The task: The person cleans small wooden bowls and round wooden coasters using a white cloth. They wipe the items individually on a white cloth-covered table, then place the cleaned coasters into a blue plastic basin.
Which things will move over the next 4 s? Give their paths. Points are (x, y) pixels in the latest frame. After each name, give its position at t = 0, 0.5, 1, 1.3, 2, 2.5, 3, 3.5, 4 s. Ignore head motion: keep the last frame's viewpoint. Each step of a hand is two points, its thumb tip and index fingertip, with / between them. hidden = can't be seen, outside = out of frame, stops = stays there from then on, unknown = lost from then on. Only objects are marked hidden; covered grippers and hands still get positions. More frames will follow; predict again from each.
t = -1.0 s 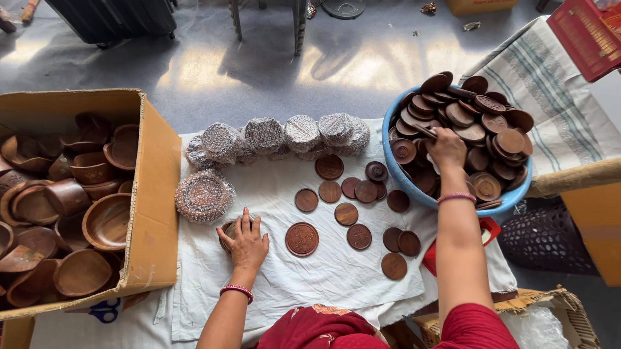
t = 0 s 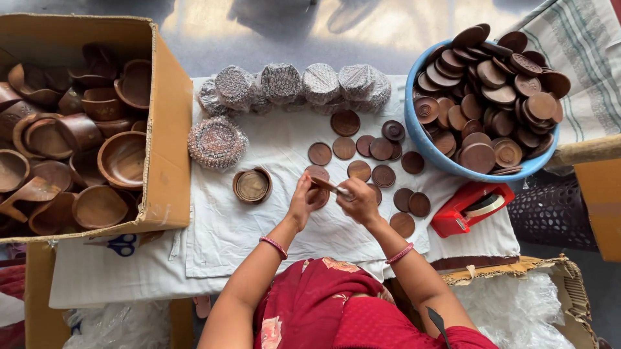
white wiping cloth: (345, 193) (315, 168) (323, 173) (324, 165) (326, 177) (458, 89) (516, 95) (503, 110) (373, 175)
round brown wooden coaster: (324, 184) (312, 187) (313, 191) (315, 192) (315, 192) (323, 184) (327, 183) (326, 186) (307, 168)
bunch of dark wooden coasters: hidden hidden hidden hidden hidden hidden hidden (490, 82) (354, 174)
left hand: (307, 178)/(308, 171) (299, 171)/(320, 170) (302, 178)/(320, 173) (301, 178)/(320, 175) (293, 172)/(319, 172) (309, 172)/(321, 170) (314, 172)/(323, 171) (318, 173)/(321, 170) (340, 167)/(335, 151)
right hand: (337, 196)/(338, 188) (321, 171)/(322, 160) (303, 187)/(303, 166) (306, 180)/(311, 159) (308, 183)/(310, 167) (436, 88)/(435, 73) (490, 95)/(501, 65) (481, 103)/(492, 85) (359, 179)/(354, 162)

